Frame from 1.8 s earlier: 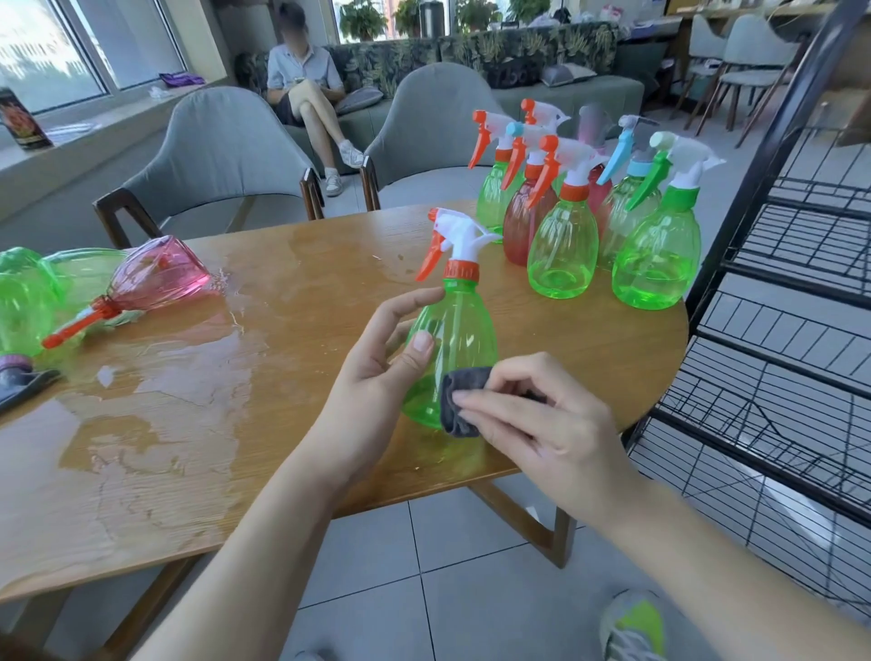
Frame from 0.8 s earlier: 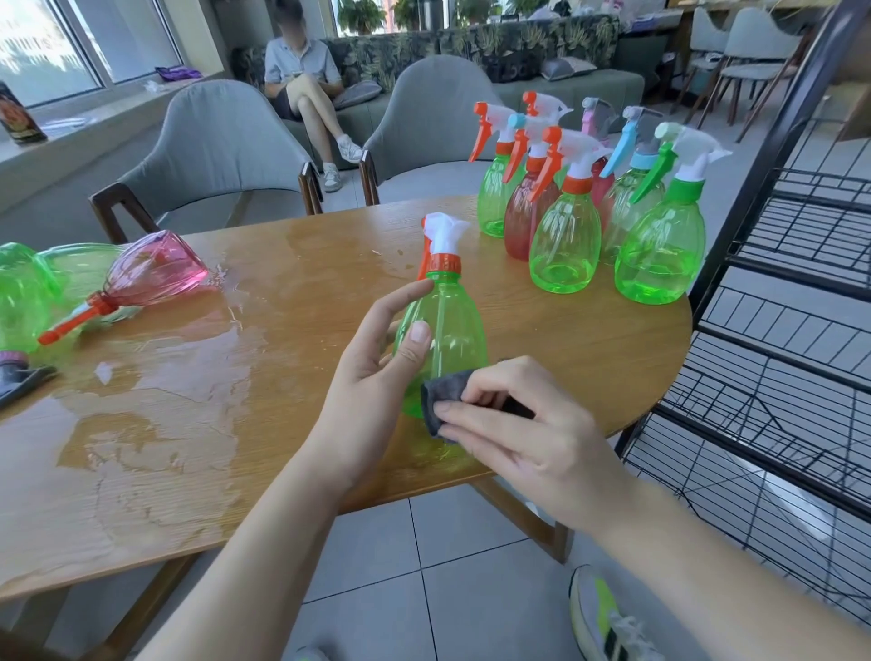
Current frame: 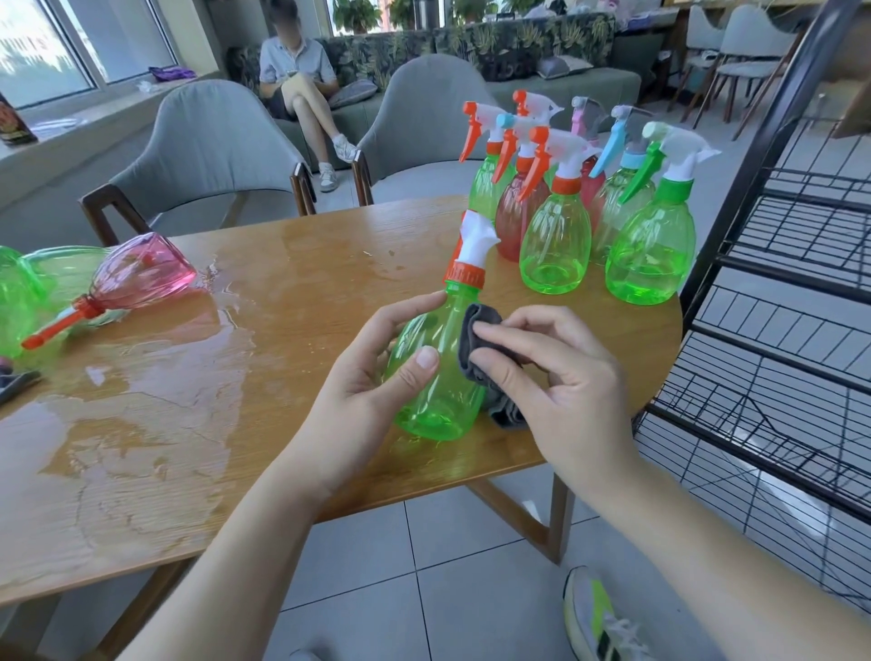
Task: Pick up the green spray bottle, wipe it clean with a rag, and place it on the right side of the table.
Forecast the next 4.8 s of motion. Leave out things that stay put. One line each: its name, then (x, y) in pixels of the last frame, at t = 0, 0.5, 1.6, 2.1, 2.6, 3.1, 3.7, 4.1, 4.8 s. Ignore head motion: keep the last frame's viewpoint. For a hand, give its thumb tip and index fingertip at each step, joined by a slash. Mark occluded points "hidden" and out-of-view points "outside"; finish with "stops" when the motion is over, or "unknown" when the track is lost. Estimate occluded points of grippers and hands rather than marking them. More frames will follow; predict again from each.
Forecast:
dark gray rag: (487, 358) (447, 387) (447, 407) (494, 345) (466, 375) (485, 347) (485, 352) (440, 401) (485, 360)
left hand: (436, 348)/(444, 303) (415, 339)/(424, 292) (417, 330)/(430, 292) (440, 351)/(452, 311) (424, 335)/(433, 294) (427, 346)/(441, 302) (419, 344)/(451, 317) (412, 336)/(428, 299) (437, 356)/(440, 309)
right hand: (485, 352)/(483, 327) (458, 392)/(451, 368) (461, 409)/(450, 390) (492, 347)/(491, 315) (469, 389)/(466, 362) (490, 340)/(485, 315) (491, 343)/(482, 319) (449, 415)/(443, 384) (482, 355)/(484, 321)

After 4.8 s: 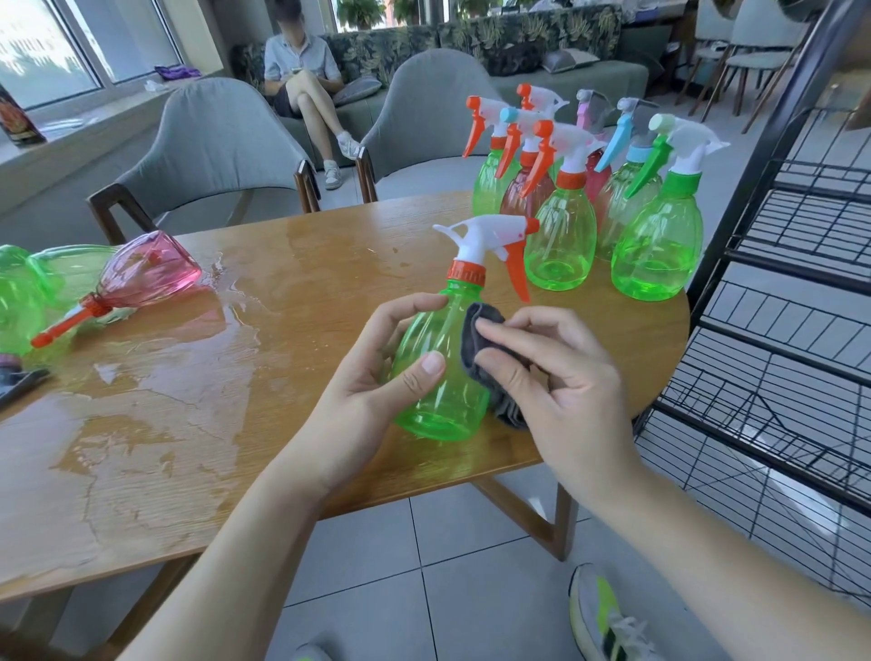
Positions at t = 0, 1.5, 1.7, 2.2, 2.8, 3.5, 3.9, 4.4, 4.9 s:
green spray bottle with white and orange head: (446, 348) (447, 336) (444, 335) (455, 353) (430, 299) (447, 299) (419, 295) (435, 306) (451, 313)
dark gray rag: (489, 357) (469, 370) (456, 401) (501, 348) (492, 333) (497, 319) (492, 363) (520, 360) (562, 292)
left hand: (440, 354)/(443, 306) (424, 338)/(438, 292) (419, 334)/(431, 288) (422, 348)/(447, 305) (421, 285)/(423, 243) (458, 277)/(420, 255) (426, 268)/(379, 256) (463, 291)/(406, 255) (495, 342)/(431, 255)
right hand: (486, 353)/(487, 318) (485, 371)/(478, 351) (472, 402)/(461, 383) (515, 337)/(502, 309) (497, 348)/(496, 311) (515, 325)/(513, 298) (497, 347)/(490, 329) (528, 316)/(532, 306) (570, 250)/(583, 234)

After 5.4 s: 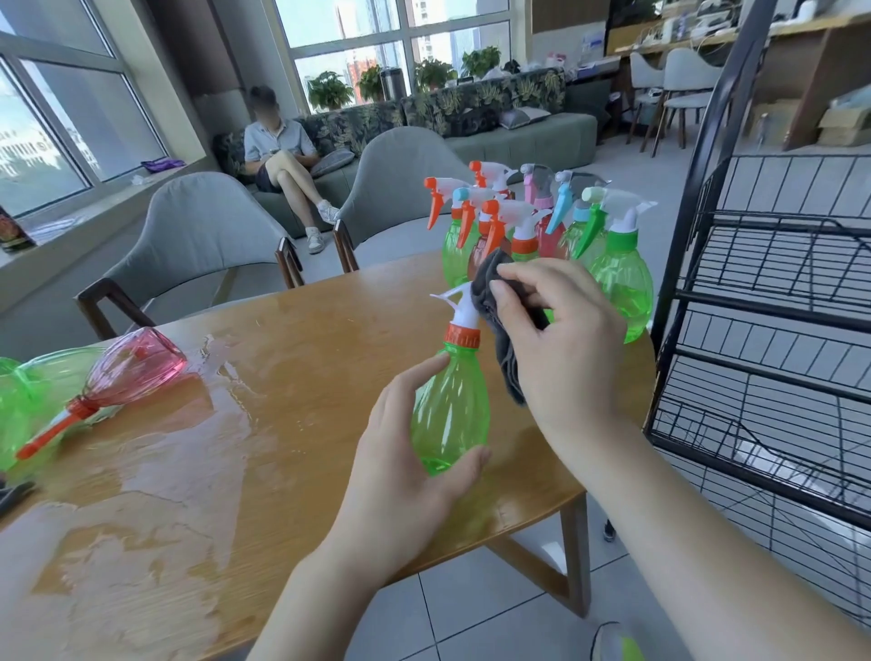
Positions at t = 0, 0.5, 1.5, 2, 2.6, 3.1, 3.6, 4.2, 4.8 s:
green spray bottle with white and orange head: (453, 398) (450, 396) (441, 404) (440, 406) (454, 410) (459, 406) (462, 398) (473, 408) (477, 403)
dark gray rag: (499, 313) (471, 296) (531, 343) (497, 370) (551, 351) (517, 320) (529, 402) (525, 366) (518, 347)
left hand: (481, 452)/(450, 362) (475, 451)/(451, 370) (478, 463)/(434, 383) (474, 461)/(430, 385) (463, 475)/(466, 381) (452, 484)/(473, 387) (475, 455)/(436, 350) (485, 456)/(468, 374) (517, 463)/(461, 367)
right hand: (510, 285)/(510, 272) (480, 302)/(479, 280) (552, 289)/(555, 265) (504, 347)/(504, 306) (555, 312)/(531, 300) (531, 316)/(500, 318) (532, 344)/(517, 370) (469, 331)/(478, 349) (473, 327)/(480, 354)

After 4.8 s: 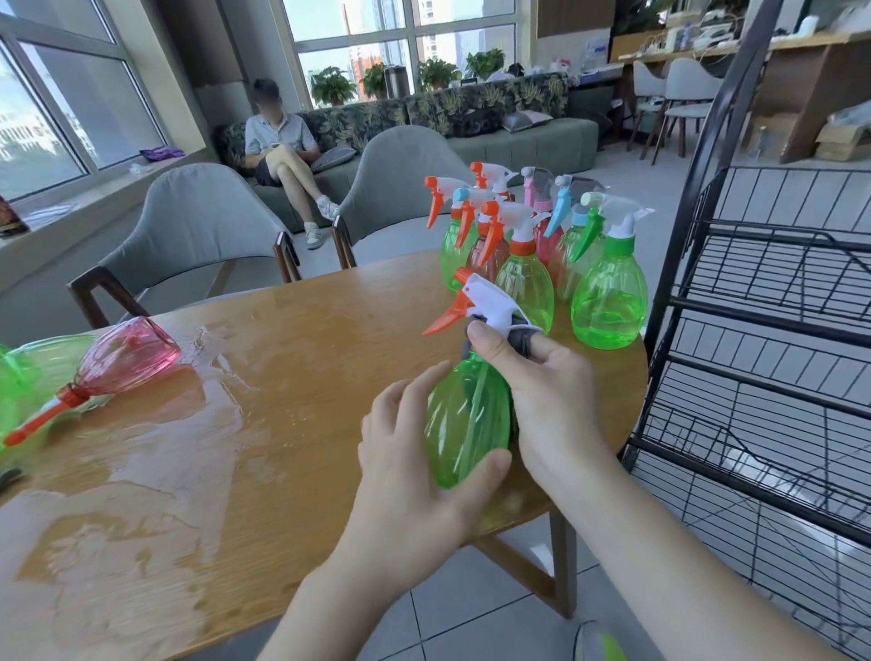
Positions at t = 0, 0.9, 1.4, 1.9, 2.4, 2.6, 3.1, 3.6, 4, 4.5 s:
green spray bottle with white and orange head: (471, 402) (457, 393) (467, 394) (454, 386) (455, 394) (461, 397) (447, 399) (452, 395) stops
dark gray rag: (513, 348) (503, 377) (504, 382) (493, 361) (511, 307) (488, 276) (452, 312) (483, 300) (498, 338) (545, 397)
left hand: (508, 462)/(457, 366) (486, 438)/(454, 361) (500, 447)/(466, 363) (486, 432)/(444, 355) (488, 438)/(450, 361) (483, 447)/(453, 367) (490, 447)/(454, 369) (484, 453)/(444, 373) (481, 458)/(439, 380) (497, 448)/(450, 368)
right hand: (470, 326)/(476, 354) (513, 329)/(482, 359) (498, 339)/(499, 325) (487, 348)/(480, 337) (525, 280)/(530, 247) (504, 271)/(503, 245) (467, 322)/(461, 304) (497, 303)/(491, 285) (505, 313)/(495, 298) (547, 347)/(539, 333)

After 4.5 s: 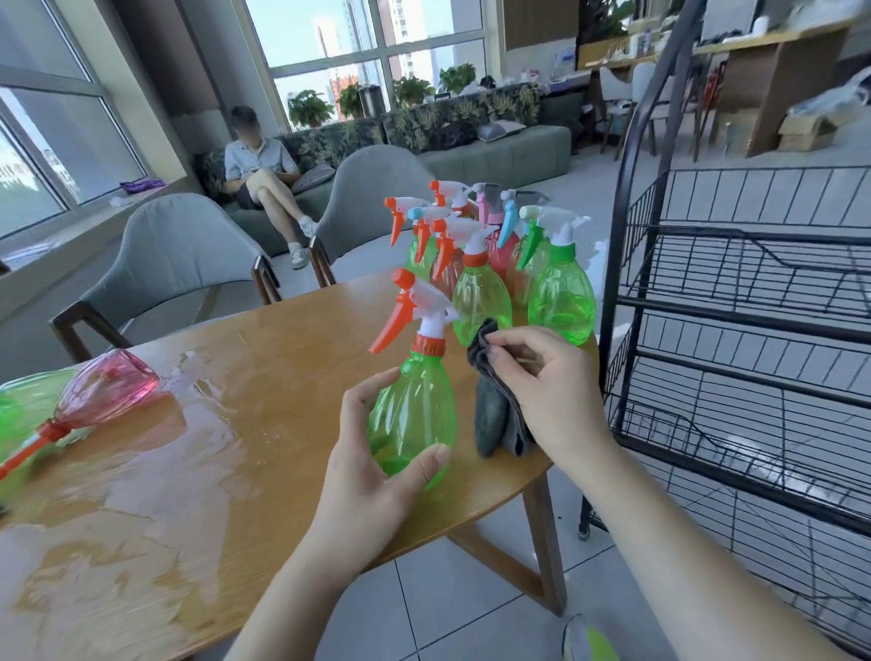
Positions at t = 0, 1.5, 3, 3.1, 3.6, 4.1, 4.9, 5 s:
green spray bottle with white and orange head: (416, 402) (509, 329) stops
dark gray rag: (497, 398) (377, 465) (158, 548) (200, 534) (355, 478) (394, 460) (390, 448) (395, 436)
green spray bottle with pink and gray head: outside outside outside outside (216, 426) (267, 446) (262, 423) (262, 423)
left hand: (448, 448)/(400, 377) (356, 428)/(332, 417) (3, 572)/outside (37, 568)/(31, 519) (207, 415)/(249, 402) (321, 377)/(246, 324) (287, 454)/(199, 352) (288, 488)/(220, 388)
right hand: (496, 351)/(487, 339) (402, 382)/(368, 398) (164, 501)/(152, 494) (205, 486)/(192, 482) (365, 431)/(351, 425) (404, 413)/(393, 400) (400, 407)/(388, 397) (403, 395)/(396, 384)

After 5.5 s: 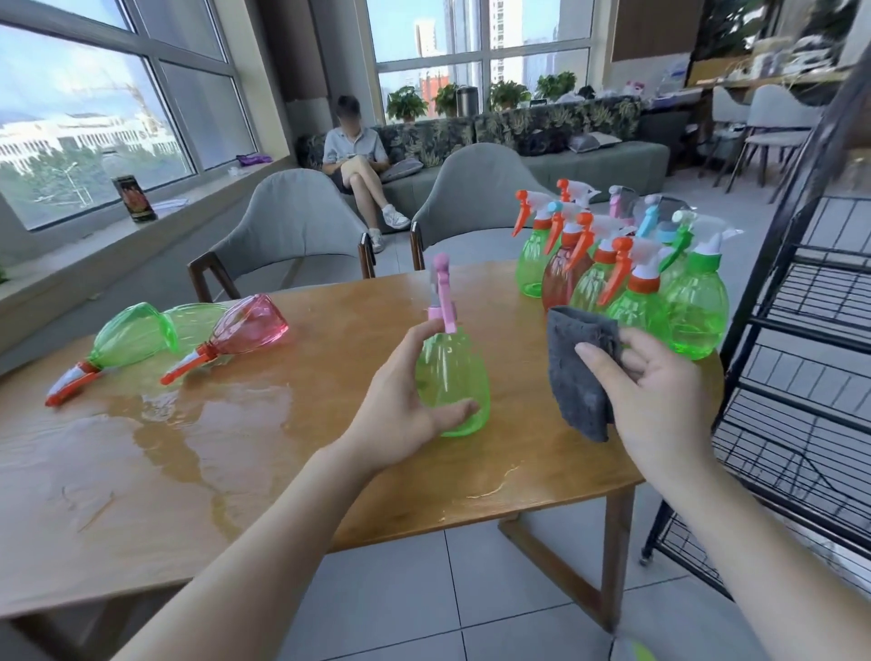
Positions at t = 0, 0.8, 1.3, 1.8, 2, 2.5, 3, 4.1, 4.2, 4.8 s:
dark gray rag: (580, 371) (535, 387) (529, 392) (502, 420) (561, 387) (537, 389) (532, 390) (539, 415) (560, 407) (548, 413)
green spray bottle with pink and gray head: (452, 371) (498, 373) (500, 376) (501, 369) (519, 390) (506, 390) (505, 389) (510, 388) (514, 402) (512, 392)
left hand: (471, 405)/(448, 330) (535, 406)/(502, 334) (501, 370)/(503, 343) (493, 361)/(500, 339) (501, 378)/(518, 349) (491, 372)/(513, 348) (492, 368)/(509, 347) (496, 375)/(510, 352) (502, 381)/(512, 357) (501, 375)/(511, 349)
right hand: (586, 349)/(583, 336) (526, 385)/(520, 373) (526, 401)/(516, 374) (519, 427)/(502, 408) (548, 364)/(543, 340) (531, 390)/(523, 363) (529, 392)/(522, 364) (533, 394)/(530, 373) (551, 365)/(549, 345) (539, 392)/(535, 365)

